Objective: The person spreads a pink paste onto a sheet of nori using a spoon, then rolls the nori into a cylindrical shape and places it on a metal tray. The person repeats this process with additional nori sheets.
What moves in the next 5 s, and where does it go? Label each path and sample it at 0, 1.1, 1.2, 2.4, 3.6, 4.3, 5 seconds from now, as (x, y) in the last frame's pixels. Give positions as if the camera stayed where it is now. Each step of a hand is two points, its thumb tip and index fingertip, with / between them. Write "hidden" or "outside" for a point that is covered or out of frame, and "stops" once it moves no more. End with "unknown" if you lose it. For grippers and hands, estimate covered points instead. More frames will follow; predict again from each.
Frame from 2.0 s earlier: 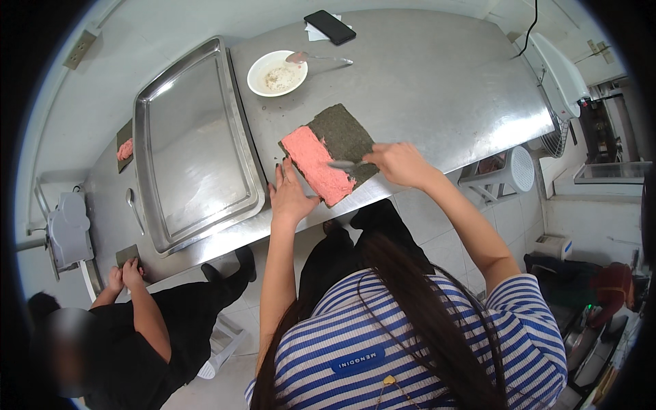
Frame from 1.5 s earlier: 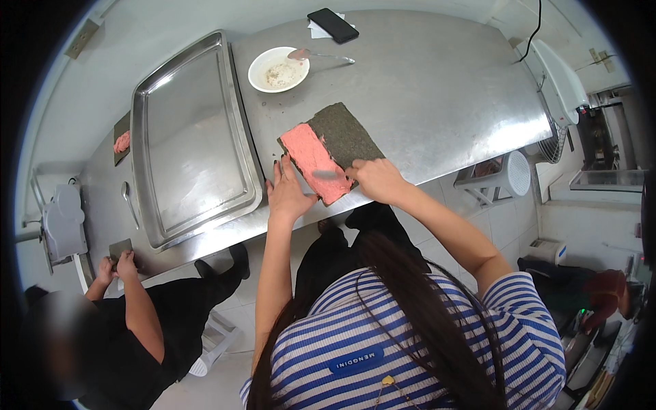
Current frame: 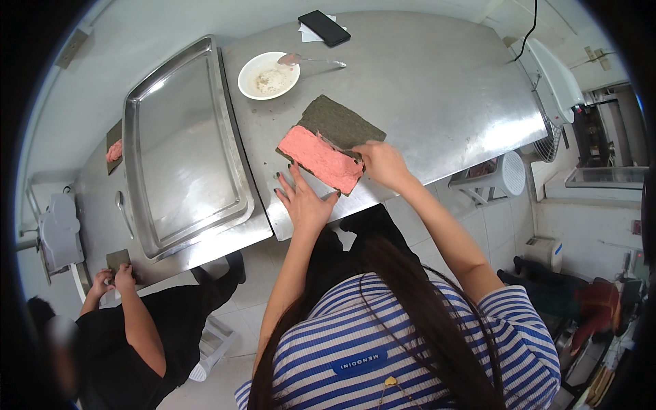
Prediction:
metal spoon: (344, 150) (367, 164) (373, 168) (352, 181) (352, 179) (369, 177) (338, 150)
right hand: (365, 156)/(355, 150) (388, 159)/(376, 162) (393, 164)/(382, 165) (375, 200)/(363, 182) (372, 187)/(361, 179) (385, 180)/(382, 177) (354, 141)/(342, 147)

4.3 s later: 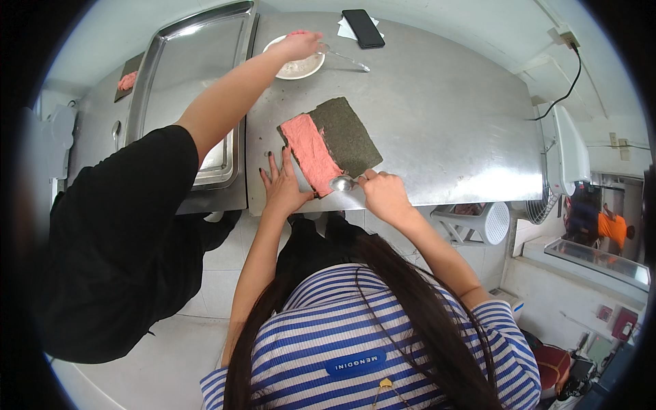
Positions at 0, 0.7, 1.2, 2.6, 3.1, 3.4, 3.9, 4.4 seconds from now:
metal spoon: (355, 182) (334, 148) (336, 118) (307, 134) (328, 167) (328, 128) (331, 145) (341, 173)
right hand: (369, 190)/(368, 187) (353, 144)/(340, 146) (354, 126)/(345, 122) (318, 144)/(314, 140) (342, 174)/(332, 167) (344, 134)/(336, 130) (351, 146)/(341, 145) (365, 174)/(348, 171)

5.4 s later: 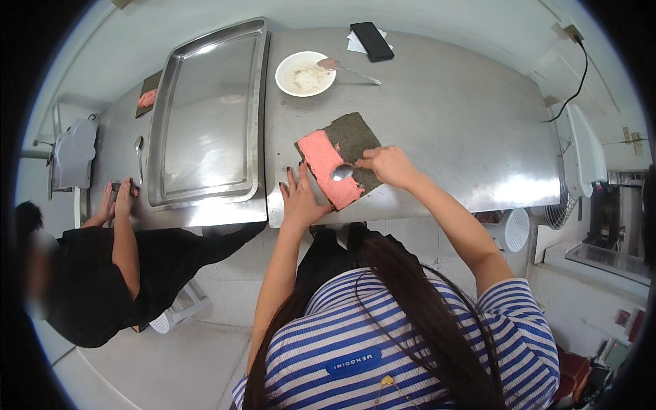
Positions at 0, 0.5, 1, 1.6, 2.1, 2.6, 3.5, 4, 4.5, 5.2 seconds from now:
metal spoon: (355, 167) (332, 124) (341, 137) (369, 196) (373, 204) (365, 204) (332, 182) (349, 170) (355, 186) (366, 200)
right hand: (374, 166)/(359, 164) (351, 124)/(338, 122) (358, 140)/(350, 139) (390, 204)/(382, 199) (390, 216)/(385, 210) (376, 223)/(371, 209) (351, 192)/(348, 181) (360, 188)/(358, 175) (367, 206)/(362, 189) (380, 219)/(374, 203)

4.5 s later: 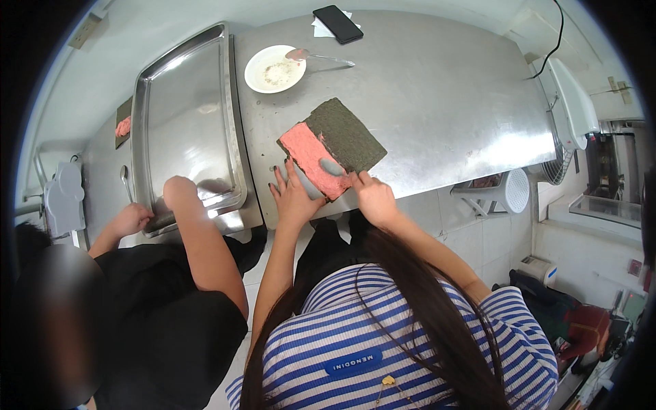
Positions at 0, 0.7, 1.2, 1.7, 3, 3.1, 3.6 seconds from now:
metal spoon: (345, 173) (360, 185) (354, 183) (308, 126) (329, 140) (333, 143) (343, 110)
right hand: (361, 192)/(354, 175) (377, 202)/(368, 187) (376, 182)/(362, 179) (323, 122)/(314, 122) (348, 140)/(340, 140) (351, 145)/(343, 145) (357, 115)/(346, 113)

